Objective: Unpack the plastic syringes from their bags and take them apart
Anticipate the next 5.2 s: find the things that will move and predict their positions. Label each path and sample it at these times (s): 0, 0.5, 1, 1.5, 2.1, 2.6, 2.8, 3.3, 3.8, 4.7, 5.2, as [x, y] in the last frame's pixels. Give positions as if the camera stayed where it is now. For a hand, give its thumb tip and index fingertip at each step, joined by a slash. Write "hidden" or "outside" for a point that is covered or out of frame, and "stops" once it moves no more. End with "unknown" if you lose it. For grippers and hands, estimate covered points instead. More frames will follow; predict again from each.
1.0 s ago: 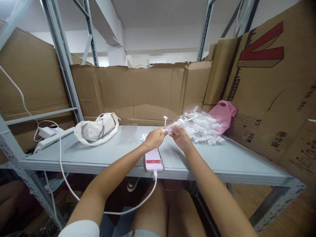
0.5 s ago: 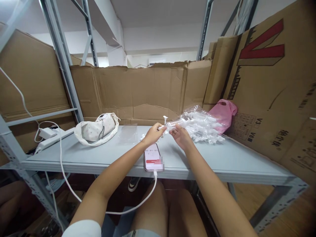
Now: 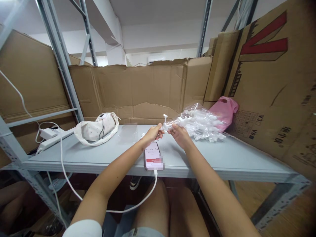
clear syringe barrel: [171, 124] [171, 123] [171, 124] [171, 123] [171, 123] [171, 124] [171, 123] [172, 124] [168, 127] [162, 129] [158, 124]
white syringe plunger: [179, 121] [179, 121] [179, 121] [179, 121] [179, 121] [180, 121] [179, 120] [180, 120] [176, 123] [170, 129] [171, 124]
small white syringe cap: [162, 127] [162, 127] [162, 127] [162, 127] [161, 126] [161, 126] [159, 126] [152, 130] hidden hidden hidden
left hand: [161, 122]/[163, 133] [162, 124]/[161, 134] [165, 130]/[161, 127] [162, 124]/[163, 127] [161, 123]/[161, 133] [161, 124]/[160, 131] [159, 122]/[160, 129] [156, 133]/[154, 130] [168, 134]/[165, 125] [159, 135]/[159, 126] [157, 130]/[158, 121]
right hand: [172, 124]/[172, 127] [173, 124]/[171, 126] [173, 123]/[172, 126] [173, 124]/[172, 126] [174, 123]/[172, 126] [174, 122]/[174, 125] [174, 122]/[175, 126] [175, 122]/[175, 124] [179, 120]/[172, 123] [170, 124]/[174, 128] [179, 120]/[177, 124]

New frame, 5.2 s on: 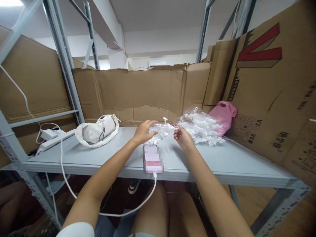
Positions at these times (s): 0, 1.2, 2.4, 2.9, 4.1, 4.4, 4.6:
clear syringe barrel: [159, 127] [144, 122] [155, 125] stops
white syringe plunger: [171, 127] [173, 119] [168, 124] stops
clear plastic bag: hidden hidden hidden [200, 118] [197, 111] [197, 109] [185, 104]
clear syringe with white plunger: hidden hidden hidden hidden hidden [204, 110] [191, 106]
left hand: [157, 132]/[158, 123] [146, 128]/[145, 120] [154, 124]/[153, 122] [149, 126]/[149, 123] [144, 128]/[145, 128] [146, 127]/[147, 127] [148, 124]/[150, 124]
right hand: [179, 124]/[177, 127] [172, 121]/[171, 122] [166, 132]/[167, 130] [163, 137]/[162, 136] unknown

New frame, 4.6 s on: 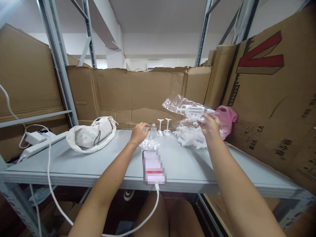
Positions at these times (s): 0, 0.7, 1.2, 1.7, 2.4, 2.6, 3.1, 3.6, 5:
clear plastic bag: [187, 108] [167, 126] [165, 125] [165, 125] [171, 126] [171, 126] [174, 125] [172, 124] [167, 119]
clear syringe with white plunger: [194, 110] [168, 127] [164, 126] [160, 126] [131, 124] [133, 129] [138, 133] stops
left hand: [148, 128]/[150, 127] [147, 129]/[149, 127] [154, 135]/[154, 127] [152, 133]/[150, 130] [128, 127]/[126, 127] [134, 131]/[132, 131] [141, 135]/[136, 137] [153, 133]/[151, 130] [151, 135]/[149, 133]
right hand: [204, 115]/[211, 115] [182, 127]/[183, 125] [179, 123]/[180, 123] [178, 124]/[178, 122] [188, 125]/[189, 127] [187, 125]/[189, 127] [189, 121]/[188, 125] [195, 120]/[187, 121] [167, 128]/[168, 129]

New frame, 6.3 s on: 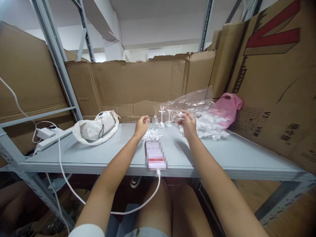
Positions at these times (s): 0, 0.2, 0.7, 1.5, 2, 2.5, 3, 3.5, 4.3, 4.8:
clear plastic bag: [187, 107] [171, 113] [160, 133] [164, 141] [164, 143] [162, 142] [159, 135] [159, 123] [159, 118] [158, 112]
left hand: [149, 119]/[149, 118] [143, 114]/[147, 116] [154, 121]/[152, 123] [156, 126]/[154, 127] [154, 123]/[153, 125] [153, 121]/[151, 124] [153, 121]/[151, 124] [151, 119]/[149, 121] [153, 121]/[150, 122] [153, 122]/[151, 122]
right hand: [183, 114]/[181, 112] [179, 118]/[175, 116] [164, 128]/[163, 130] [166, 123]/[167, 126] [168, 122]/[169, 125] [169, 120]/[171, 124] [168, 120]/[171, 124] [167, 123]/[169, 126] [168, 121]/[170, 124] [164, 126]/[167, 128]

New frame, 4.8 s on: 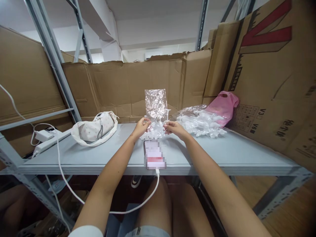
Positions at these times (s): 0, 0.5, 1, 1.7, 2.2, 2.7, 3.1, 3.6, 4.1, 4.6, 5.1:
clear plastic bag: [157, 112] [159, 114] [151, 120] [155, 119] [157, 119] [157, 120] [152, 120] [126, 122] [128, 127] [123, 132] [123, 132]
left hand: [152, 122]/[150, 121] [155, 132]/[156, 128] [155, 123]/[155, 125] [156, 127]/[156, 119] [151, 131]/[154, 119] [152, 127]/[149, 116] [147, 124]/[149, 117] [123, 125]/[122, 117] [127, 125]/[128, 121] [146, 131]/[144, 125] [133, 122]/[132, 119]
right hand: [162, 126]/[166, 127] [163, 123]/[167, 125] [163, 123]/[162, 120] [163, 125]/[166, 123] [164, 128]/[166, 128] [163, 130]/[163, 127] [163, 125]/[164, 125] [163, 125]/[163, 127] stops

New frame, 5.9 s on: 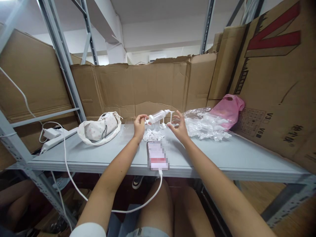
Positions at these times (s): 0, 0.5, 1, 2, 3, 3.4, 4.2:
clear syringe with white plunger: [157, 117] [161, 124] [169, 123] stops
left hand: [145, 118]/[147, 117] [154, 119]/[154, 120] [163, 133]/[163, 129] [158, 122]/[159, 133] [161, 126]/[158, 126] [158, 123]/[158, 129] [159, 123]/[157, 130]
right hand: [167, 124]/[176, 112] [165, 128]/[164, 119] [164, 126]/[165, 123] [170, 122]/[170, 123] stops

